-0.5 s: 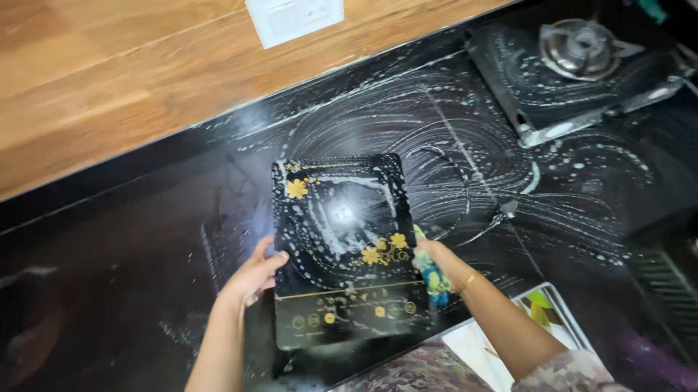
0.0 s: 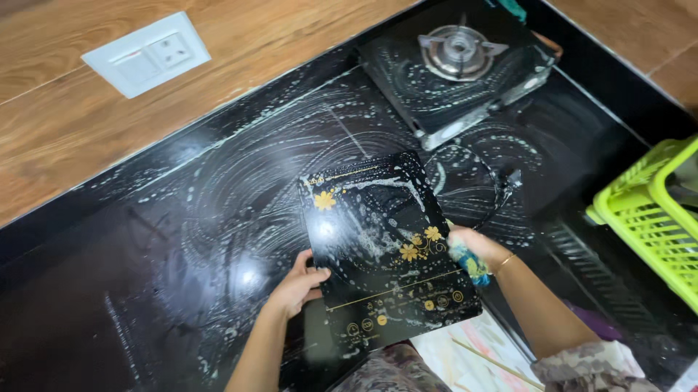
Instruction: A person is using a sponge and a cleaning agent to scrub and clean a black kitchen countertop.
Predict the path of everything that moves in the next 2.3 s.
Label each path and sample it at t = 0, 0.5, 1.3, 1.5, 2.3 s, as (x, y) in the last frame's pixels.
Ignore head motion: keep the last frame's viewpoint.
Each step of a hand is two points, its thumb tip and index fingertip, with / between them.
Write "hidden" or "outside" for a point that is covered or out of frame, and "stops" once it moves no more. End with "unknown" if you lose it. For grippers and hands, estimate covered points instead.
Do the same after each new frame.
black induction cooktop with gold flowers: (384, 250) (433, 231) (425, 223) stops
blue and green sponge: (469, 261) (500, 219) (385, 216) (403, 173) (317, 222)
left hand: (328, 271)/(316, 253) (384, 258)/(363, 245) (341, 263)/(340, 257) (345, 268)/(343, 261) (228, 295)/(225, 280)
right hand: (448, 233)/(444, 239) (481, 207)/(485, 204) (371, 240)/(364, 225) (384, 185)/(380, 173) (312, 234)/(295, 217)

